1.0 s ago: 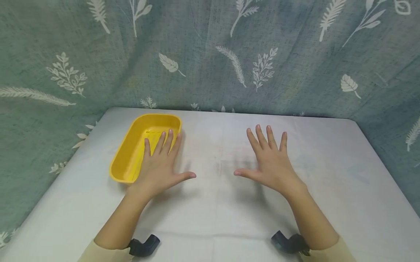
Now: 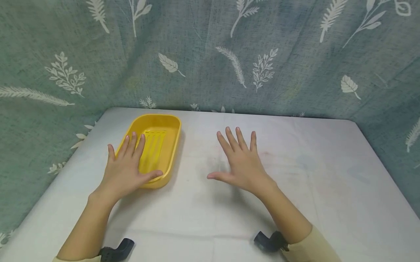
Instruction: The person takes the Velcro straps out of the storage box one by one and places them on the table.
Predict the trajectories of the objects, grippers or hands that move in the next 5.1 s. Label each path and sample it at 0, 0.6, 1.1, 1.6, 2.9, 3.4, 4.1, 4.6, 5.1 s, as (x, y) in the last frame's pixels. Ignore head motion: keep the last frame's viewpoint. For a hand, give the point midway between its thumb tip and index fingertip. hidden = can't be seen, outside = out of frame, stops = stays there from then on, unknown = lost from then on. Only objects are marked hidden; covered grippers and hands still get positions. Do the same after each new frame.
yellow plastic storage box: (146, 151) (146, 151) (146, 151) (146, 150) (150, 150) (157, 151) (167, 152) (174, 153) (180, 154)
left hand: (145, 153) (122, 151) (115, 156) (117, 158) (119, 158) (125, 160) (135, 161) (142, 162) (149, 163)

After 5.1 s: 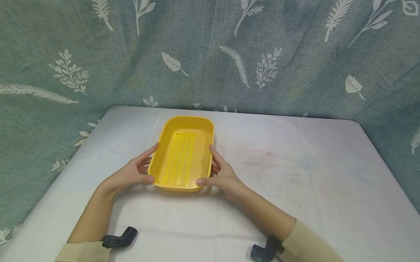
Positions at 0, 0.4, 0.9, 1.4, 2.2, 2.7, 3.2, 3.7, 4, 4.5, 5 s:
yellow plastic storage box: (182, 153) (188, 154) (193, 155) (201, 156) (219, 158) (228, 161) (235, 165) (236, 165) stops
left hand: (151, 161) (156, 162) (161, 163) (170, 165) (188, 166) (196, 169) (202, 171) stops
right hand: (196, 162) (201, 163) (207, 165) (215, 167) (234, 171) (244, 174) (251, 178) (253, 178) (254, 179) (259, 169) (258, 149)

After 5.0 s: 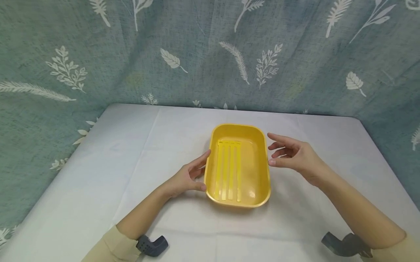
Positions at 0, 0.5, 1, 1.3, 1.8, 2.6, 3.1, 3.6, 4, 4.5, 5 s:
yellow Velcro strap: (218, 170) (218, 170) (218, 170) (218, 170) (218, 170) (218, 170) (222, 168) (219, 161) (222, 151) (233, 150) (239, 142)
right hand: (259, 147) (238, 130) (219, 130) (221, 128) (213, 136) (211, 148) (211, 150) (208, 142) (210, 131) (215, 122) (216, 126)

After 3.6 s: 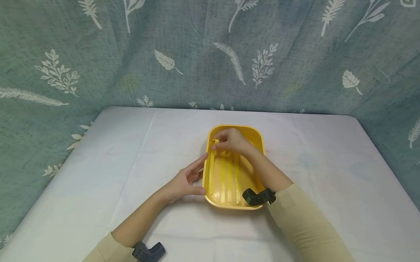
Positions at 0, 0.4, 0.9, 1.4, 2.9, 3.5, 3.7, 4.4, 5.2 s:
yellow Velcro strap: (211, 167) (213, 157) (223, 156) (226, 149) (276, 147) (287, 164) (285, 171) (281, 183) (280, 182)
right hand: (204, 144) (206, 132) (211, 123) (212, 128) (264, 125) (275, 145) (273, 151) (267, 163) (266, 170)

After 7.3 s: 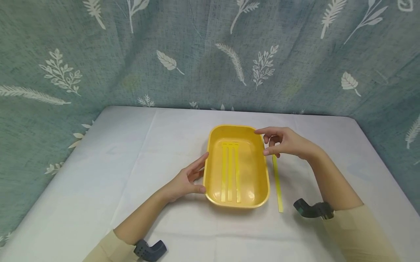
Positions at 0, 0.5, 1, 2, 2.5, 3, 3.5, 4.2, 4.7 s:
yellow Velcro strap: (224, 172) (224, 172) (224, 172) (224, 172) (222, 172) (220, 172) (215, 163) (223, 156) (226, 146)
right hand: (251, 143) (238, 135) (221, 133) (217, 147) (213, 151) (211, 153) (209, 144) (208, 132) (212, 127)

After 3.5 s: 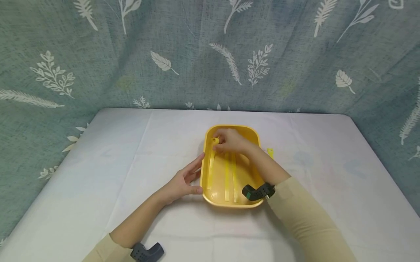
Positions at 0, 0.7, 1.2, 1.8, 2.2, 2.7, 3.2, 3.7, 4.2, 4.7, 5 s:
yellow Velcro strap: (211, 164) (218, 156) (221, 146) (223, 139) (231, 136) (245, 136) (265, 143) (282, 155) (288, 173) (285, 178) (284, 178)
right hand: (205, 144) (204, 132) (208, 127) (212, 121) (220, 118) (235, 117) (253, 124) (270, 137) (275, 154) (273, 161) (272, 162)

